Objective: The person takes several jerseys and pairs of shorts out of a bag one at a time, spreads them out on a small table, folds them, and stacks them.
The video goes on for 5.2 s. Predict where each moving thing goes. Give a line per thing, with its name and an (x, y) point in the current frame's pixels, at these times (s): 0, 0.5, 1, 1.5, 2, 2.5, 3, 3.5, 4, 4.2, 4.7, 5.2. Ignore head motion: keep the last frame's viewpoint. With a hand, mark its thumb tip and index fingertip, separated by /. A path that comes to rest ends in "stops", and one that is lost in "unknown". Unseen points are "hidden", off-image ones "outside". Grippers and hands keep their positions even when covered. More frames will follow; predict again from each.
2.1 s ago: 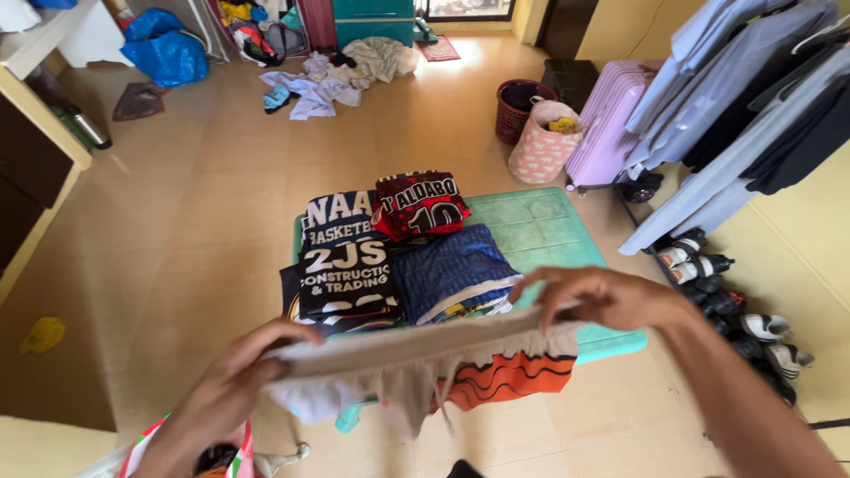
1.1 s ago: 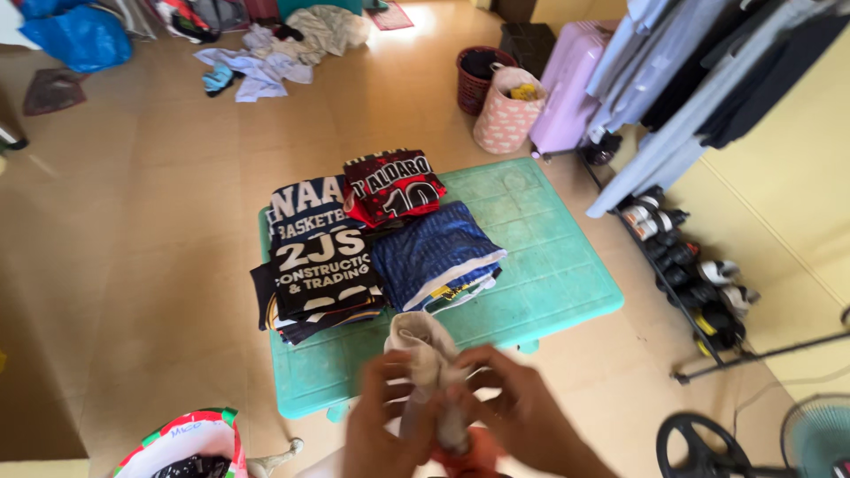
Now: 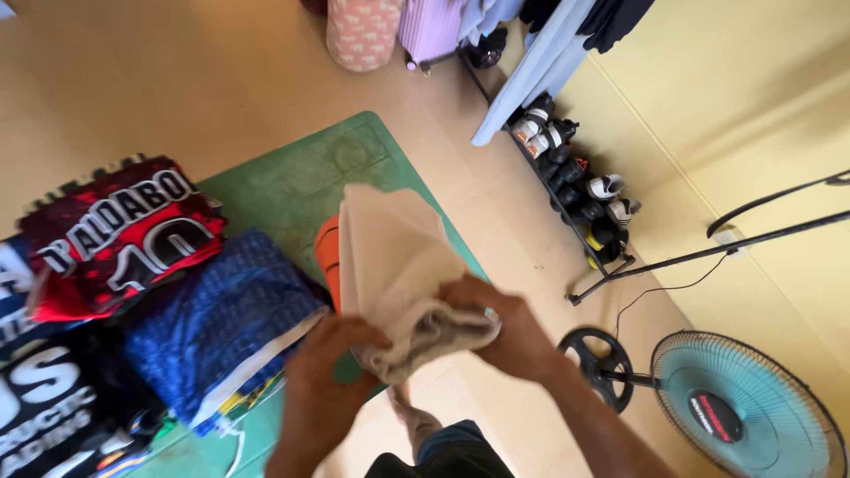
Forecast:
white and orange shorts: (396, 276) (422, 287) (414, 292) (344, 342) (226, 306) (177, 343) (172, 352) stops
left hand: (380, 379)/(379, 345) (410, 306)/(392, 283) (385, 336)/(391, 304) (239, 353)/(222, 335) (127, 330)/(103, 327) (134, 400)/(95, 395) outside outside outside outside outside outside
right hand: (451, 341)/(446, 304) (452, 304)/(459, 272) (472, 327)/(449, 294) (361, 255)/(355, 237) (221, 257)/(248, 248) (192, 343)/(175, 300) outside outside outside outside outside outside

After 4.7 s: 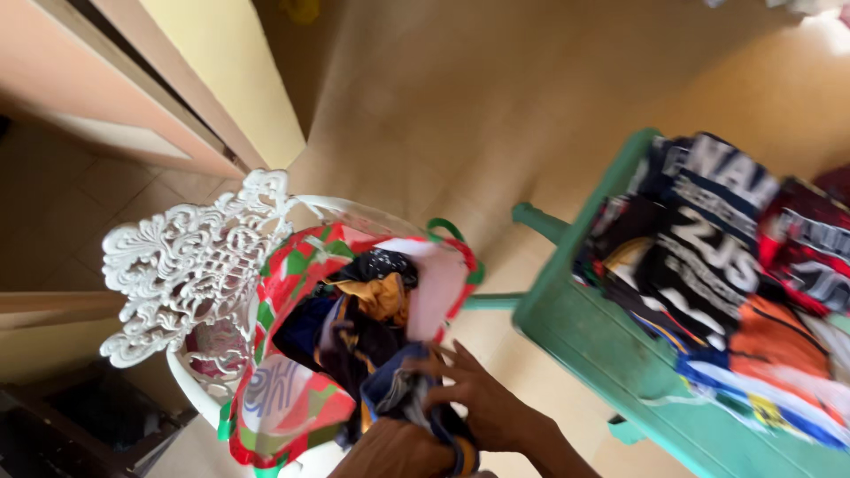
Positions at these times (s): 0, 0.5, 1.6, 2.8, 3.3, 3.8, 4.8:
dark shorts with orange and blue waistband: (392, 378) (581, 475) outside outside outside outside outside
left hand: (437, 455)/(431, 439) (515, 419)/(484, 371) outside outside outside outside outside
right hand: (447, 425)/(440, 395) outside unknown

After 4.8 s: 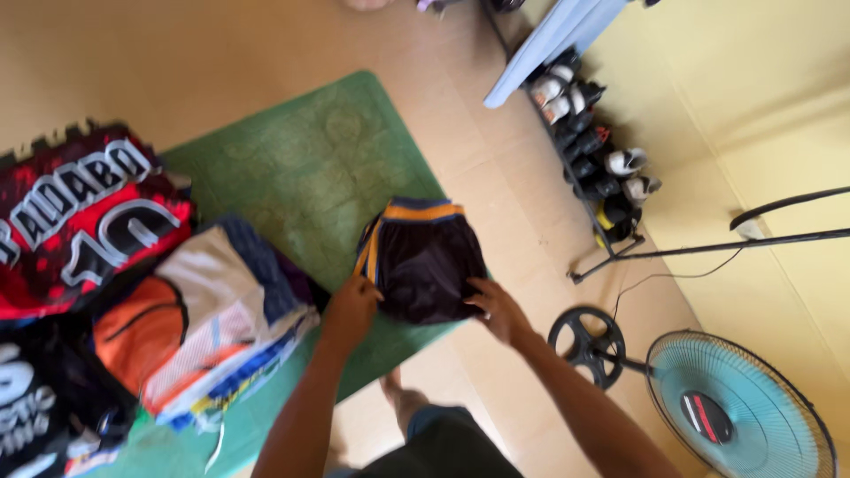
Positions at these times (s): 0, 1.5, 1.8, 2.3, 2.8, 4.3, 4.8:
dark shorts with orange and blue waistband: (422, 262) (133, 296) (141, 295) (39, 355) stops
left hand: (370, 308)/(378, 291) (178, 309)/(130, 277) (184, 308)/(136, 274) outside outside outside outside
right hand: (472, 314)/(465, 296) (169, 288)/(192, 243) (165, 284)/(193, 240) (69, 400)/(73, 349) outside outside outside

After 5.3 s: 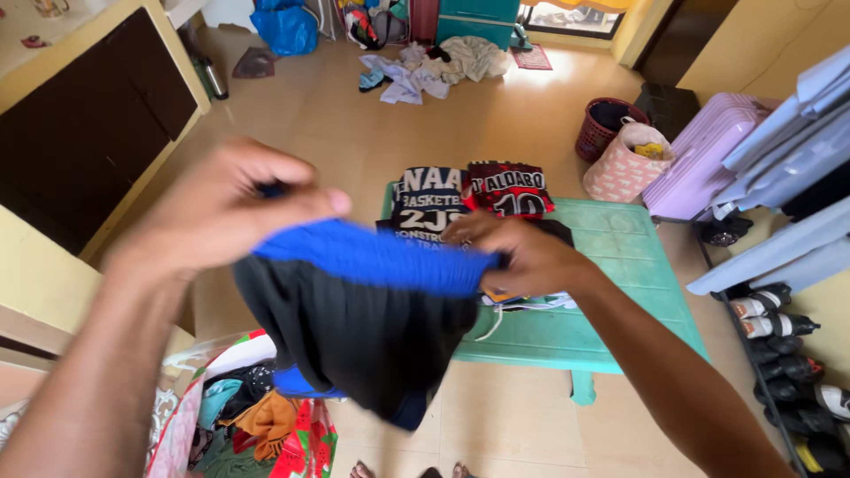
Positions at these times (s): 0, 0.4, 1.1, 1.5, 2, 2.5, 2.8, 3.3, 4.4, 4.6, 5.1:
black and blue number 12 shorts: (365, 312) (456, 317) (499, 267) (476, 252) (474, 282) (551, 296) (643, 275) (734, 280) (642, 334) (645, 336) (650, 338)
left hand: (338, 213)/(281, 233) (367, 211)/(309, 240) (399, 145)/(392, 128) (404, 167)/(401, 167) (396, 204)/(404, 184) (583, 268)/(567, 223) (685, 269)/(684, 229) (730, 263)/(750, 234) (607, 352)/(612, 332) (602, 346)/(609, 338) (614, 310)/(609, 304)
right hand: (482, 292)/(459, 273) (609, 264)/(568, 239) (647, 253)/(671, 228) (640, 220)/(626, 204) (618, 253)/(620, 245) (599, 283)/(597, 271) (698, 302)/(734, 246) (771, 307)/(782, 271) (693, 372)/(692, 347) (692, 382)/(689, 362) (711, 328)/(702, 323)

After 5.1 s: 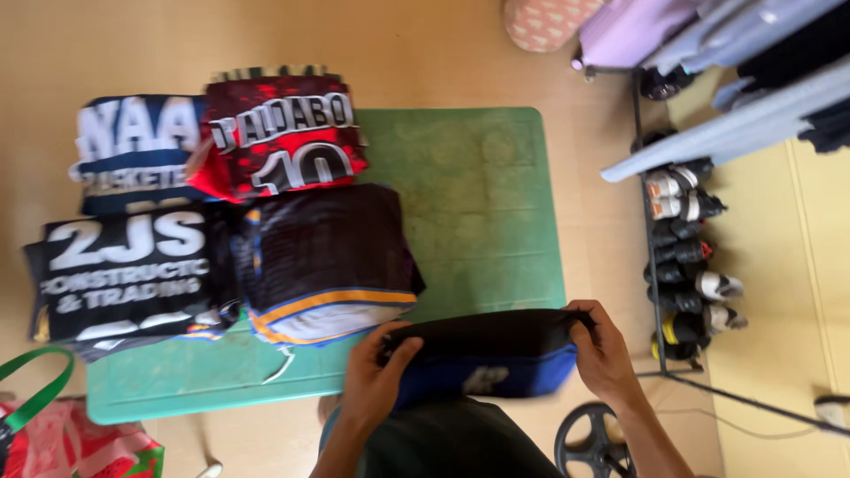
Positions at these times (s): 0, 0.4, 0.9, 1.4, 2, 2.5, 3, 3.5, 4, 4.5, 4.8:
black and blue number 12 shorts: (481, 356) (317, 257) (303, 250) (299, 266) (328, 253) stops
watermelon print tote bag: (66, 438) (66, 438) (66, 438) (66, 438) (66, 438) outside outside stops
left hand: (419, 342)/(417, 326) (225, 222)/(213, 216) (247, 247)/(214, 216) (318, 280)/(289, 243) outside outside outside outside unknown
right hand: (572, 324)/(564, 314) (376, 189)/(389, 174) (345, 240)/(385, 209) (312, 256)/(325, 225) (150, 423)/(159, 407) outside outside outside outside outside unknown

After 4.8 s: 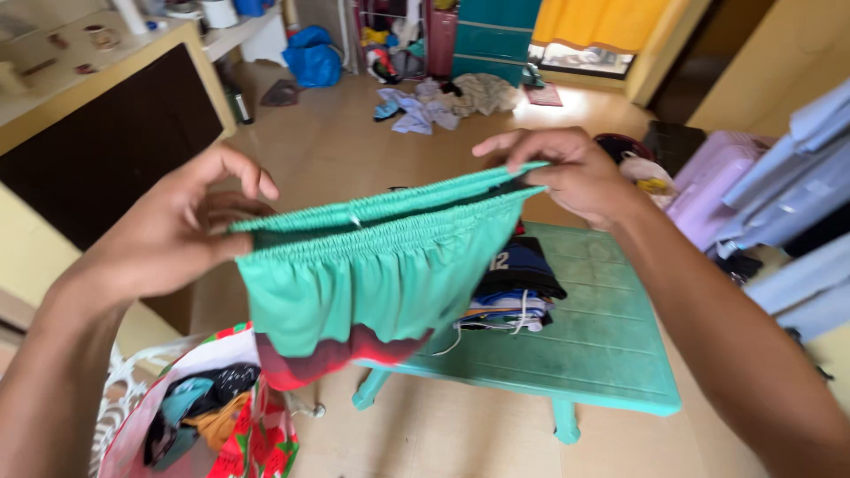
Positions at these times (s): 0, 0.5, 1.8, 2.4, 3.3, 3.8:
green and red shorts: (379, 281) (449, 260) (702, 231) (627, 343) (614, 343) (626, 346)
left hand: (252, 241)/(266, 198) (298, 217)/(323, 221) (707, 197)/(727, 156) (618, 378)/(622, 356) (579, 358)/(585, 350) (570, 306)/(571, 307)
right hand: (515, 183)/(503, 169) (568, 171)/(579, 151) (726, 239)/(733, 219) (654, 396)/(653, 378) (663, 388)/(655, 367) (674, 318)/(663, 313)

